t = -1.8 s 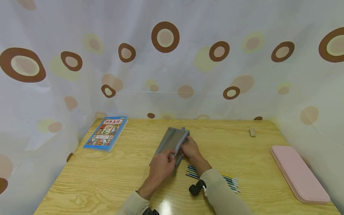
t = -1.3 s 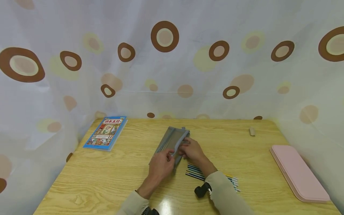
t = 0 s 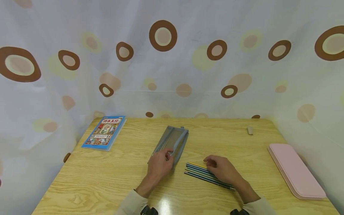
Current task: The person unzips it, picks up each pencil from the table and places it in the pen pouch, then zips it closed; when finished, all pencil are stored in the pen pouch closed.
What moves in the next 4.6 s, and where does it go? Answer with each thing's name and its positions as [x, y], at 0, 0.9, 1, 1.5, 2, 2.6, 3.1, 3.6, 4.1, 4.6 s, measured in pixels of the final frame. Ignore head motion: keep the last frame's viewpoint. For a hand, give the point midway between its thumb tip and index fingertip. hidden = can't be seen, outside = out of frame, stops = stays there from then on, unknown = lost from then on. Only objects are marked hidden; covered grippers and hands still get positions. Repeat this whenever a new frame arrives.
bright yellow pencil: [201, 167] [210, 166] [210, 166] [209, 158] [204, 150] [199, 147] [186, 150] [180, 152] hidden hidden
right hand: [208, 162] [213, 162] [213, 162] [211, 155] [206, 148] [203, 137] [190, 140] [187, 140] [185, 140] [191, 147]

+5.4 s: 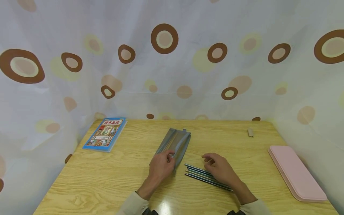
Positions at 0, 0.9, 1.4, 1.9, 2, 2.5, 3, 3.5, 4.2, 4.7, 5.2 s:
teal pencil: [204, 171] [207, 169] [207, 167] [208, 163] [208, 162] [205, 155] [200, 148] [190, 153] [180, 158] hidden hidden
right hand: [206, 158] [209, 165] [209, 164] [209, 159] [208, 158] [207, 151] [202, 140] [194, 145] [187, 143] [186, 142] [184, 145]

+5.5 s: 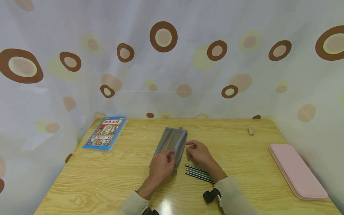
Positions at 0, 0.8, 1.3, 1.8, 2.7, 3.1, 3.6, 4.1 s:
dark blue pencil: [203, 171] [203, 171] [203, 171] [207, 168] [209, 161] [208, 155] [199, 151] [187, 154]
right hand: [190, 145] [204, 158] [205, 164] [208, 164] [207, 157] [205, 148] [200, 141] [189, 142]

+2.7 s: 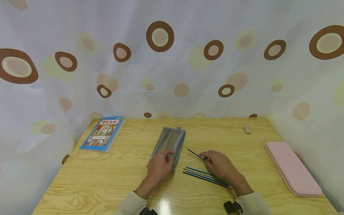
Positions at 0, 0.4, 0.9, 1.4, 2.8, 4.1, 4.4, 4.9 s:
dark blue pencil: [205, 159] [204, 154] [196, 150] [184, 153] hidden hidden hidden hidden
right hand: [204, 156] [202, 147] [198, 140] [186, 141] [184, 142] [202, 163] [207, 165] [208, 163]

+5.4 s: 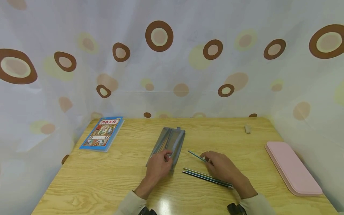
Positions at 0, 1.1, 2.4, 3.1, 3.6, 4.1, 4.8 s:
teal pencil: [206, 161] [188, 153] hidden hidden hidden hidden hidden
pale yellow pencil: [207, 176] [207, 176] [207, 176] [207, 176] [207, 176] [197, 172] [207, 168]
right hand: [206, 157] [190, 145] [182, 143] [194, 155] [197, 164] [200, 167] [208, 163]

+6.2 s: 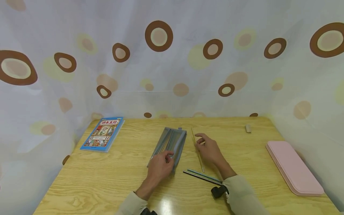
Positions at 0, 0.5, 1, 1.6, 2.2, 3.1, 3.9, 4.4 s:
pale yellow pencil: [198, 150] [188, 150] hidden hidden hidden hidden hidden hidden
teal pencil: [210, 177] [210, 177] [210, 177] [210, 177] [210, 177] [210, 177] [208, 175] [207, 170]
right hand: [198, 138] [193, 138] [186, 139] [186, 139] [195, 147] [204, 164] [209, 170] [208, 167]

